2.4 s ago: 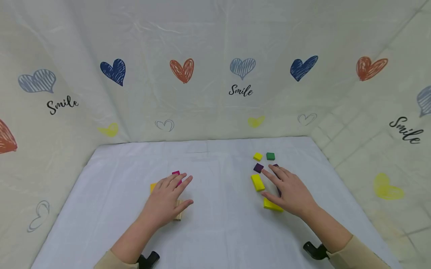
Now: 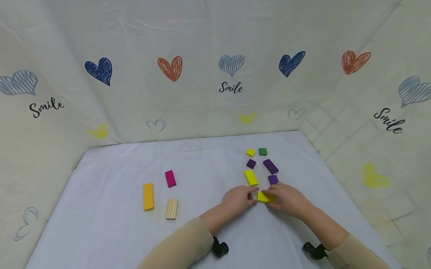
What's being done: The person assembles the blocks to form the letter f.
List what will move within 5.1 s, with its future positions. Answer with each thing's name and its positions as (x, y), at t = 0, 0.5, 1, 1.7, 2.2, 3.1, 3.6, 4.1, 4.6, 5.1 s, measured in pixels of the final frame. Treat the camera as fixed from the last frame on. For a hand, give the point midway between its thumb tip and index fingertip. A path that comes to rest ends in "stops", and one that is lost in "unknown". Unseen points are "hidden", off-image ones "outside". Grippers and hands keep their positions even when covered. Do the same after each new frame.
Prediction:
yellow rectangular block: (266, 197) (259, 197) (243, 196) (223, 199) (218, 203) (216, 204) (217, 204) (215, 207) stops
left hand: (265, 197) (260, 196) (244, 196) (224, 198) (221, 199) (218, 202) (221, 205) (219, 207) (219, 208) (209, 199)
right hand: (271, 201) (265, 200) (249, 200) (228, 202) (226, 204) (225, 202) (225, 204) (223, 208) stops

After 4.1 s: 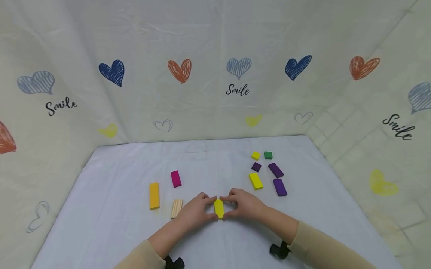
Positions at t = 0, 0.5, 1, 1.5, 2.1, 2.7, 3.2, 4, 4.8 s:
natural wood block: (176, 208) (176, 208) (176, 208) (176, 208) (176, 208) (178, 209) (177, 208) (185, 202) (210, 189)
left hand: (224, 209) (223, 209) (213, 200) (190, 204) (184, 207) (186, 207) (184, 203) (192, 196) (215, 184)

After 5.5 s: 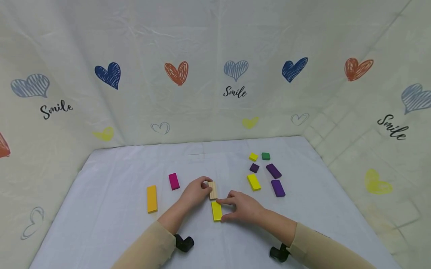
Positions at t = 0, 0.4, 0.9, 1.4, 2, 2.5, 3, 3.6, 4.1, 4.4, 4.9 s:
left hand: (218, 187) (219, 188) (220, 191) (221, 195) (221, 195) (220, 193) (211, 186) (178, 182) (158, 192) (156, 195) (158, 197)
right hand: (224, 212) (225, 213) (225, 212) (224, 210) (223, 201) stops

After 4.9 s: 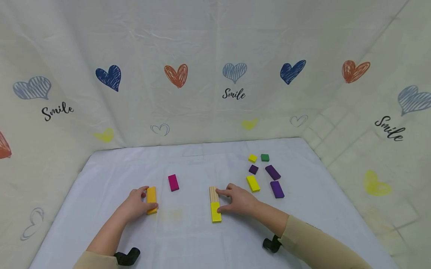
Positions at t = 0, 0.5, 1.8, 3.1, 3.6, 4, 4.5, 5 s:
long orange block: (152, 200) (152, 200) (154, 193) (204, 172) (210, 173) (212, 174) stops
left hand: (158, 198) (156, 197) (155, 186) (206, 164) (213, 166) (215, 168) stops

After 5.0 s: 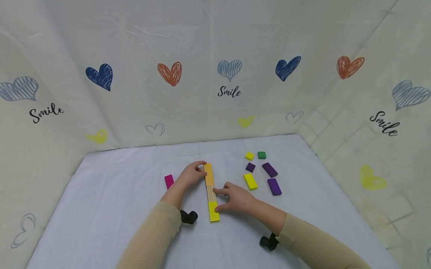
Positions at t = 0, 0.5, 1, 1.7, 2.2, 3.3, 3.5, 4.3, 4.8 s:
yellow rectangular block: (214, 211) (214, 216) (215, 218) (215, 223) stops
natural wood block: (211, 194) (211, 197) (212, 200) (212, 203) stops
long orange block: (209, 175) (209, 178) (209, 180) (209, 184) stops
left hand: (213, 169) (213, 173) (213, 175) (213, 178) (213, 179) (213, 179) (212, 178) (188, 175) (177, 180)
right hand: (219, 201) (219, 205) (220, 208) (220, 212) (219, 211) (218, 205) stops

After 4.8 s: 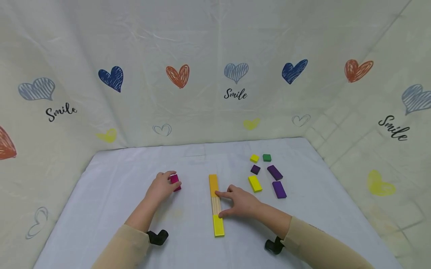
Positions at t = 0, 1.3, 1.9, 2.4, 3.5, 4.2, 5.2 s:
magenta block: (175, 182) (176, 183) (189, 183) (197, 180) (202, 180) stops
left hand: (183, 180) (182, 184) (195, 183) (203, 181) (209, 180) stops
right hand: (222, 205) (222, 205) (222, 205) (222, 205) (222, 206) (222, 204) (249, 183)

